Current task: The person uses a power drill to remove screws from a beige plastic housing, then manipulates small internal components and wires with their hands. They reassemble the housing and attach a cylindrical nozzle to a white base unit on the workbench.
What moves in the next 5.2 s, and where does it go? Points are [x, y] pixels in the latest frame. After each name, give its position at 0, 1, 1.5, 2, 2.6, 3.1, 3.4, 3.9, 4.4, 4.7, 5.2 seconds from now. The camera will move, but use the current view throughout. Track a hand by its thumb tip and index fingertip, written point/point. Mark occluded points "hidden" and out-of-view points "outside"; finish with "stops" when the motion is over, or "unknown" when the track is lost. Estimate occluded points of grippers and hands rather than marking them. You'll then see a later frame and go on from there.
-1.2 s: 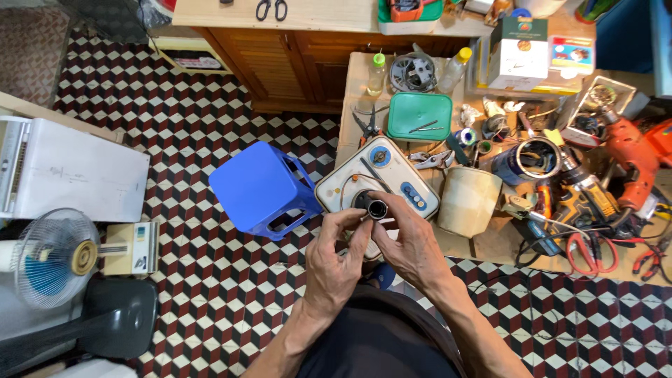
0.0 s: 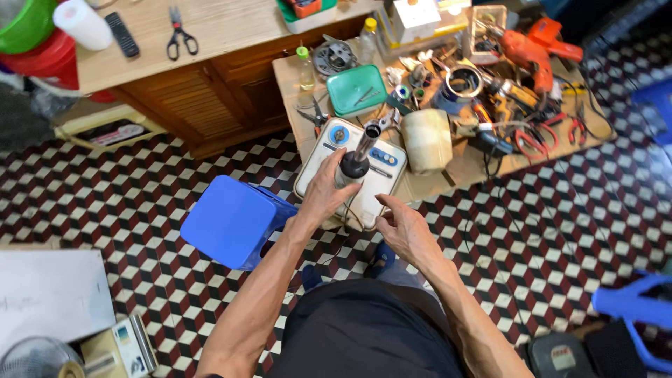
white fan base with upright metal pole and black collar: [350, 175] [334, 189] [342, 180] [337, 174] [348, 164] [351, 167] [344, 174] [358, 159] [358, 140] [355, 143] [346, 145]
left hand: [358, 186]/[344, 150] [339, 154]/[354, 122] [358, 185]/[355, 141] [370, 180]/[364, 145] [378, 173]/[362, 145] [383, 163]/[367, 124] [331, 163]/[331, 139] [341, 188]/[336, 175] [349, 170]/[354, 160] [333, 177]/[330, 172] [342, 170]/[327, 169]
right hand: [380, 218]/[379, 195] [358, 273]/[367, 248] [390, 196]/[406, 169] [378, 160]/[381, 146] [373, 149]/[384, 146] [422, 121]/[426, 116] [363, 59]/[387, 96] [363, 69]/[389, 111] [360, 75]/[378, 112] [366, 64]/[385, 92] [361, 74]/[378, 106]

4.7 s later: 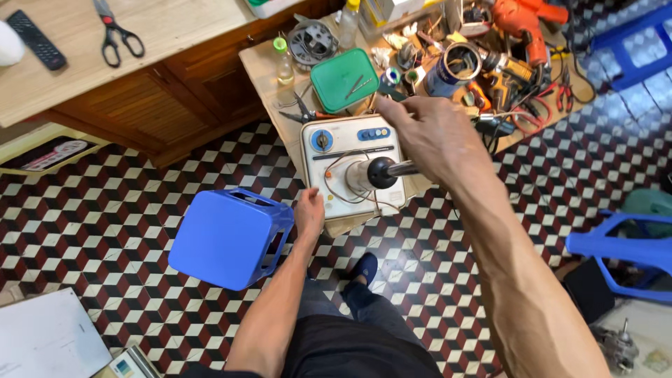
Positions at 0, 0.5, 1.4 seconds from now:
white fan base with upright metal pole and black collar: [355, 170] [341, 169] [339, 167]
right hand: [380, 99]/[395, 120] [372, 107]/[386, 135] [364, 120]/[376, 152]

